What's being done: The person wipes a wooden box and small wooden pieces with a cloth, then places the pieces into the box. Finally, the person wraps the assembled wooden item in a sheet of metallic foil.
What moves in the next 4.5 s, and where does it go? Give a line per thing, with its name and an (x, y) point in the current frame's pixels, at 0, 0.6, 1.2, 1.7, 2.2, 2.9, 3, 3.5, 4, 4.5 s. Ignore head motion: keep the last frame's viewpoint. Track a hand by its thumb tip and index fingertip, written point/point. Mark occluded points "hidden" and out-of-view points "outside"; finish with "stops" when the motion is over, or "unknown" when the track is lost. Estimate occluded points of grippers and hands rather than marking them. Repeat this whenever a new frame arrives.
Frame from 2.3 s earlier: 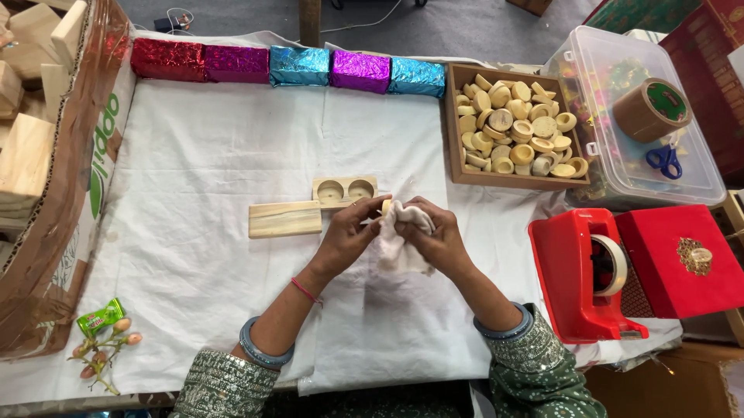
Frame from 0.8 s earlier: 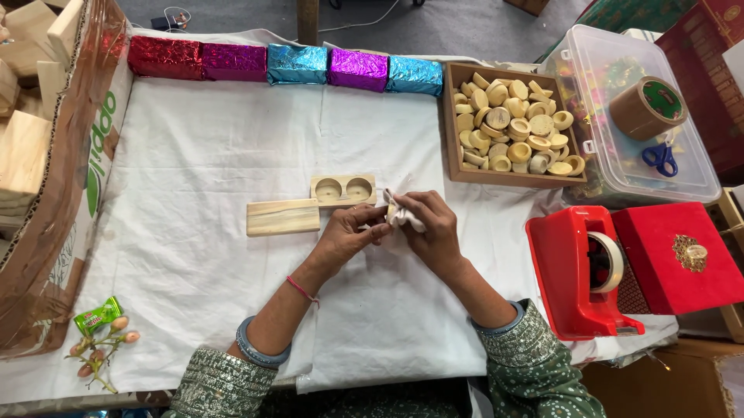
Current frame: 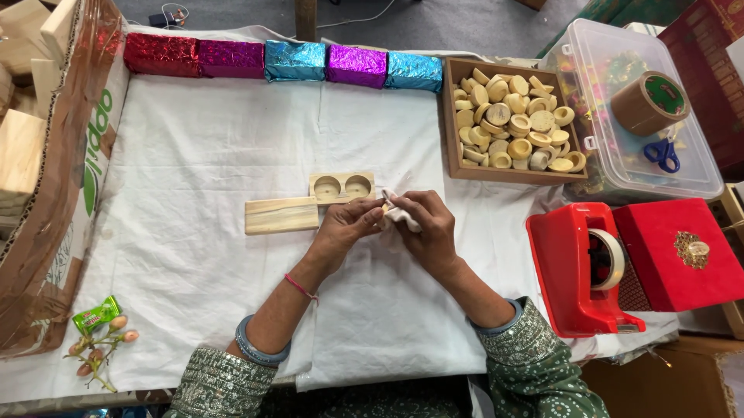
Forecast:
white wiping cloth: (400, 216) (397, 214) (406, 213) (400, 214) (392, 212) (388, 222) (384, 221) (402, 234) (395, 226) (382, 218)
small round wooden cup: (385, 212) (384, 212) (388, 210) (387, 210) (372, 195) (375, 200) (374, 202) (367, 193) (378, 203) (368, 199)
left hand: (378, 215)/(388, 205) (378, 215)/(389, 207) (383, 217)/(393, 201) (378, 216)/(389, 202) (369, 203)/(375, 183) (371, 206)/(380, 192) (369, 204)/(380, 197) (368, 204)/(368, 182) (380, 215)/(379, 191) (360, 197)/(369, 200)
right hand: (395, 214)/(395, 193) (391, 215)/(391, 193) (399, 213)/(397, 190) (392, 212)/(395, 191) (397, 214)/(392, 192) (392, 229)/(378, 207) (391, 228)/(379, 207) (409, 218)/(397, 204) (401, 207)/(394, 199) (384, 222)/(380, 202)

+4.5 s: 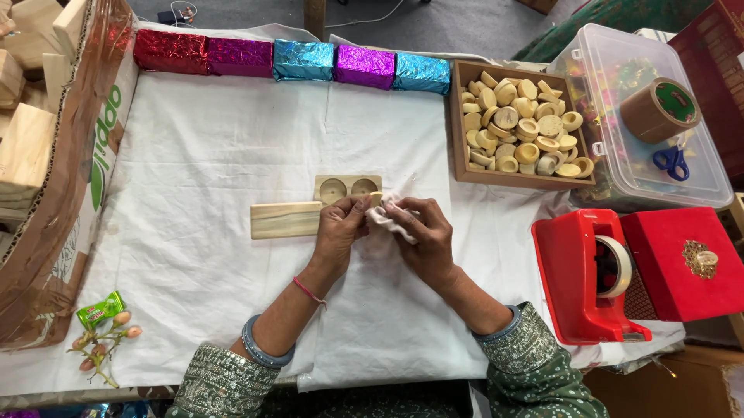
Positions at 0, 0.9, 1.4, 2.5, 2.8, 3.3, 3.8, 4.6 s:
white wiping cloth: (388, 219) (407, 222) (403, 226) (406, 216) (415, 218) (414, 218) (410, 220) (406, 220)
small round wooden cup: (374, 200) (390, 208) (384, 204) (395, 216) (400, 216) (399, 215) (397, 216) (393, 218)
left hand: (366, 197)/(375, 201) (385, 215)/(393, 207) (380, 208)/(386, 190) (394, 225)/(391, 194) (397, 228)/(402, 212) (395, 226)/(403, 206) (389, 221)/(399, 213) (389, 220)/(397, 214)
right hand: (390, 223)/(387, 203) (404, 223)/(402, 189) (392, 226)/(403, 206) (402, 221)/(398, 201) (408, 222)/(404, 197) (408, 220)/(403, 194) (406, 220)/(399, 197) (404, 221)/(398, 198)

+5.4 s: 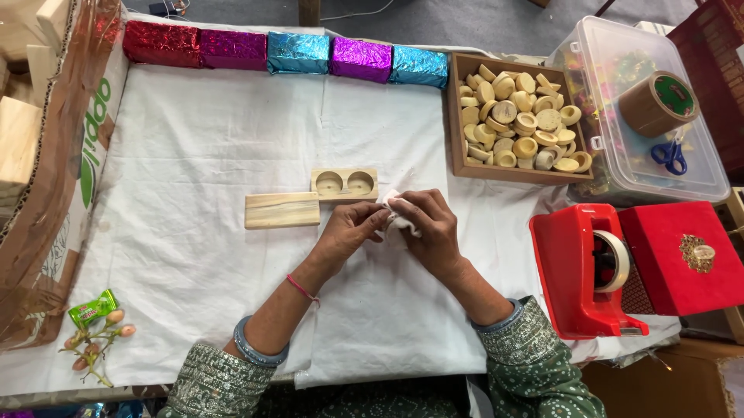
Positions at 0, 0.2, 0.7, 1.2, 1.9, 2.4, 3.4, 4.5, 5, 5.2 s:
white wiping cloth: (400, 217) (407, 212) (425, 199) (432, 199) (432, 199) (432, 199) (432, 199) (411, 214) (399, 189) (388, 202)
small round wooden cup: (389, 214) (392, 209) (378, 196) (364, 183) (320, 183) (326, 181) stops
small round wooden cup: hidden hidden hidden hidden hidden hidden (399, 178) (371, 191) (377, 196) (372, 198)
left hand: (385, 216)/(394, 211) (390, 221)/(396, 198) (367, 201)/(376, 173) (337, 177)/(334, 145) (286, 154)/(291, 142) (390, 214)/(398, 208) (382, 201)/(399, 187) (362, 190)/(378, 179) (365, 193)/(384, 191) (370, 198)/(383, 190)
right hand: (396, 216)/(390, 197) (400, 214)/(398, 189) (430, 208)/(436, 172) (368, 196)/(367, 166) (329, 195)/(326, 170) (486, 143)/(491, 126) (407, 195)/(409, 176) (409, 236)/(432, 185) (398, 200)/(399, 174) (386, 212)/(383, 188)

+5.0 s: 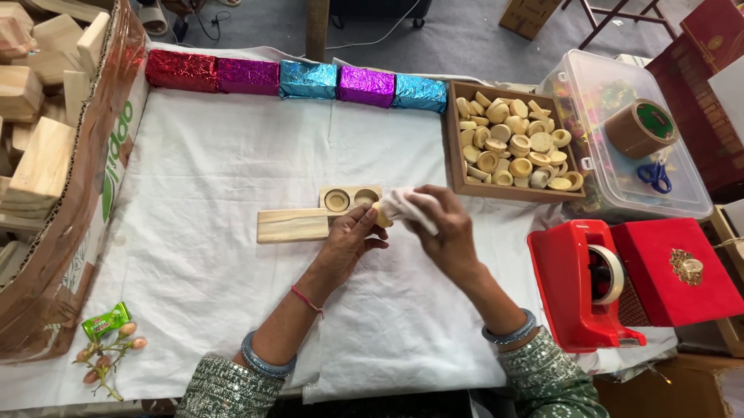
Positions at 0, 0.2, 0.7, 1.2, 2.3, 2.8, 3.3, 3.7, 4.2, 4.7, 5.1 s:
white wiping cloth: (408, 208) (398, 221) (422, 239) (420, 218) (414, 222) (413, 227) (426, 217) (416, 222) stops
small round wooden cup: (382, 215) (378, 216) (395, 222) (391, 224) (397, 226) (394, 228) (385, 213) (396, 227) stops
left hand: (372, 212)/(389, 210) (376, 217)/(388, 209) (400, 238)/(401, 204) (387, 225)/(396, 221) (390, 232)/(401, 226) (391, 238)/(399, 226) (377, 220)/(392, 216) (394, 238)/(399, 224) (389, 233)/(399, 224) (387, 228)/(398, 228) (395, 235)/(404, 222)
right hand: (404, 218)/(406, 194) (393, 230)/(390, 207) (414, 234)/(401, 227) (415, 232)/(415, 211) (405, 231)/(405, 203) (406, 234)/(401, 210) (419, 220)/(418, 199) (405, 234)/(405, 209) stops

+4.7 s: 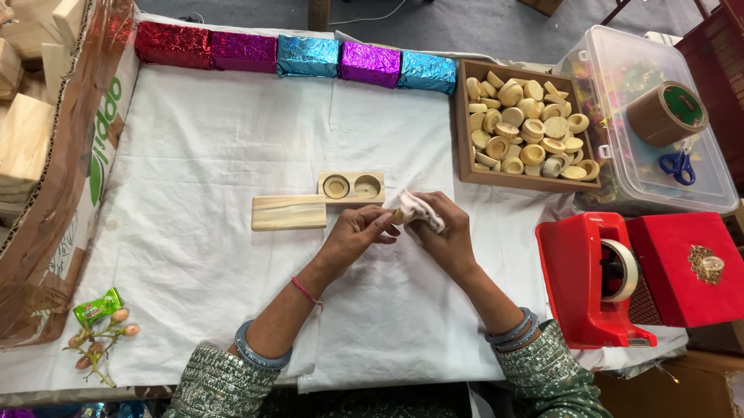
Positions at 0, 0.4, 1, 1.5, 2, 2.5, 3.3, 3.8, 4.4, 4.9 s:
white wiping cloth: (418, 211) (420, 214) (410, 217) (417, 209) (400, 224) (410, 210) (413, 214) (397, 217) (415, 212) (408, 221)
small round wooden cup: (398, 216) (400, 218) (393, 218) (391, 208) (387, 205) (387, 207) (391, 211) (384, 200) (385, 200) (387, 213)
left hand: (391, 217)/(403, 217) (399, 224)/(408, 211) (391, 218)/(400, 209) (388, 213)/(396, 199) (389, 219)/(390, 188) (390, 219)/(391, 190) (395, 225)/(397, 212) (383, 211)/(387, 204) (374, 203)/(382, 192) (387, 216)/(395, 194)
right hand: (407, 221)/(408, 193) (408, 226)/(410, 195) (402, 222)/(407, 195) (408, 218)/(411, 192) (397, 229)/(394, 203) (401, 217)/(402, 197) (402, 220)/(406, 195) (394, 225)/(397, 197) (402, 216)/(402, 193) (397, 224)/(396, 205)

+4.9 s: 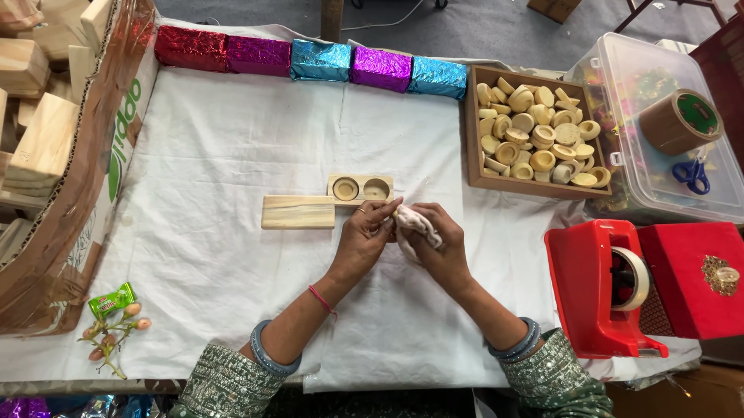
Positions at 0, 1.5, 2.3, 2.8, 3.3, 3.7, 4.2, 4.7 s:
white wiping cloth: (416, 225) (431, 215) (398, 228) (424, 231) (422, 227) (405, 229) (451, 196) (469, 208)
small round wooden cup: (395, 217) (409, 225) (394, 216) (401, 224) (397, 209) (395, 211) (394, 213) (396, 222)
left hand: (395, 220)/(404, 199) (413, 239)/(418, 209) (394, 235)/(396, 182) (404, 242)/(404, 186) (398, 220)/(395, 209) (394, 230)/(393, 217) (393, 215)/(391, 215) (394, 217)/(394, 221)
right hand: (405, 228)/(404, 209) (427, 209)/(427, 198) (397, 240)/(393, 215) (414, 222)/(407, 204) (412, 221)/(408, 211) (402, 235)/(403, 209) (441, 203)/(454, 180) (396, 239)/(397, 206)

